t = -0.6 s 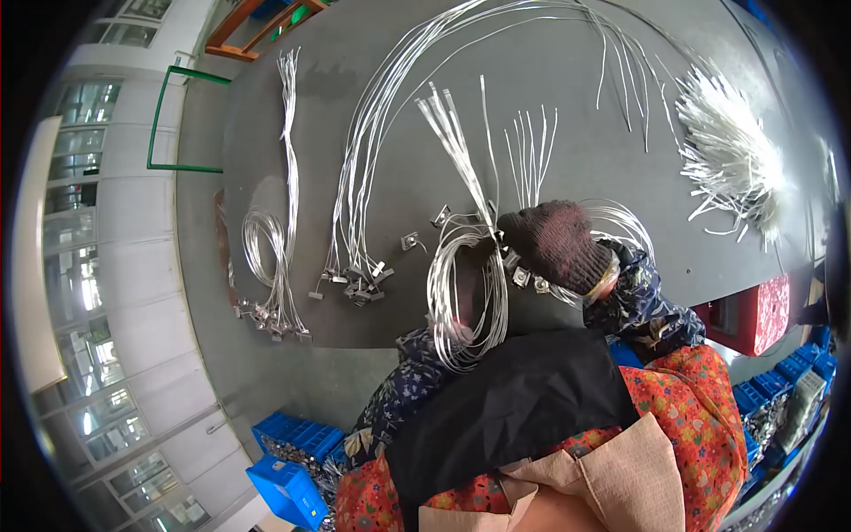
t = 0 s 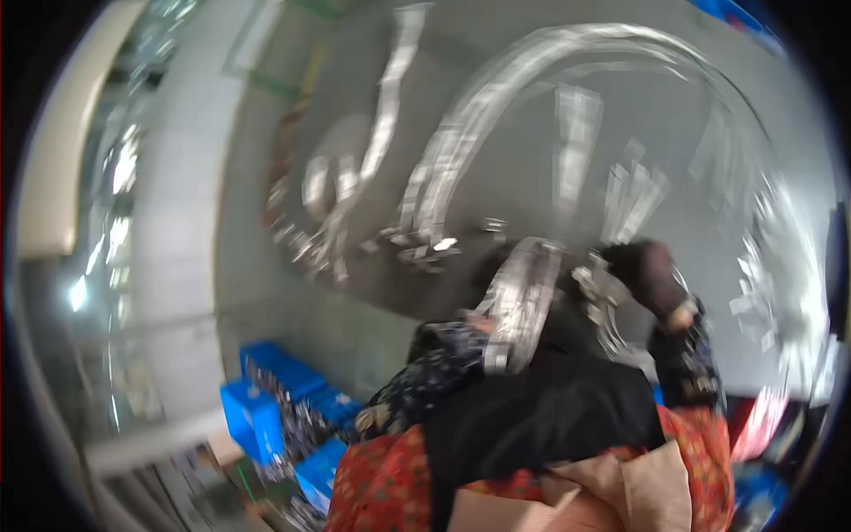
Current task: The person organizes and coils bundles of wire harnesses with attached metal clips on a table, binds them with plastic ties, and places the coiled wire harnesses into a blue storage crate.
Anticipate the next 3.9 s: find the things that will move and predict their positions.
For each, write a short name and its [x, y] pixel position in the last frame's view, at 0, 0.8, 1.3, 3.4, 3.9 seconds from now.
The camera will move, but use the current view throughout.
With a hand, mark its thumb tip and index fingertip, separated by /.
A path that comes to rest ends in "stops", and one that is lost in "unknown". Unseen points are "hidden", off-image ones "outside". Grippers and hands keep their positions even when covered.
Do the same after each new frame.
white wire bundle with metal clips: [532, 273] [533, 218] [544, 190] [572, 232] [754, 316]
left hand: [542, 252]/[556, 257] [496, 198]/[482, 199] [521, 172]/[503, 172] [339, 115]/[333, 96] [310, 361]/[324, 344]
right hand: [616, 265]/[607, 252] [609, 256]/[596, 236] [527, 279]/[526, 240] [653, 430]/[681, 375] unknown

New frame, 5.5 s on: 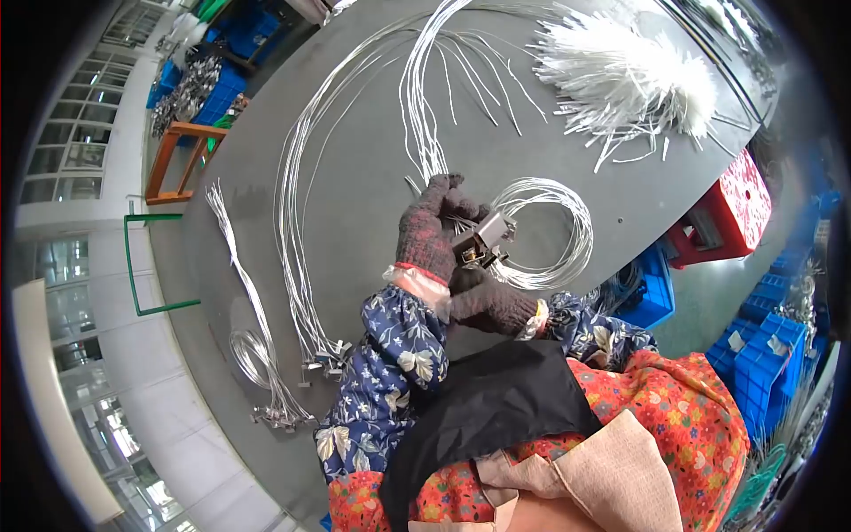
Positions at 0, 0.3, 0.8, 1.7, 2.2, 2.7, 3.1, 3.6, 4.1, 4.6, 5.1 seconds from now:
white wire bundle with metal clips: [420, 113] [408, 129] [397, 130] [369, 152] [358, 174] [351, 182] [346, 183] [311, 172] [313, 150] [243, 127] [220, 235]
small bunch of white wires with metal clips: hidden hidden hidden hidden hidden hidden hidden [350, 140] [347, 106] outside outside
left hand: [442, 182]/[459, 185] [437, 205]/[454, 213] [424, 192]/[441, 207] [399, 264]/[409, 253] [403, 320]/[407, 320] [376, 300]/[386, 298] [371, 298]/[384, 294] [346, 293]/[359, 294] [332, 317]/[342, 323] [285, 445]/[290, 447] [272, 495]/[274, 497]
right hand: [447, 314]/[440, 304] [496, 313]/[489, 328] [484, 329]/[484, 325] [476, 284]/[470, 279] [378, 268]/[378, 270] [373, 275]/[375, 271] [372, 275]/[374, 272] [366, 277]/[368, 273] [364, 242]/[365, 243] [409, 88]/[406, 82] [488, 9]/[491, 8]

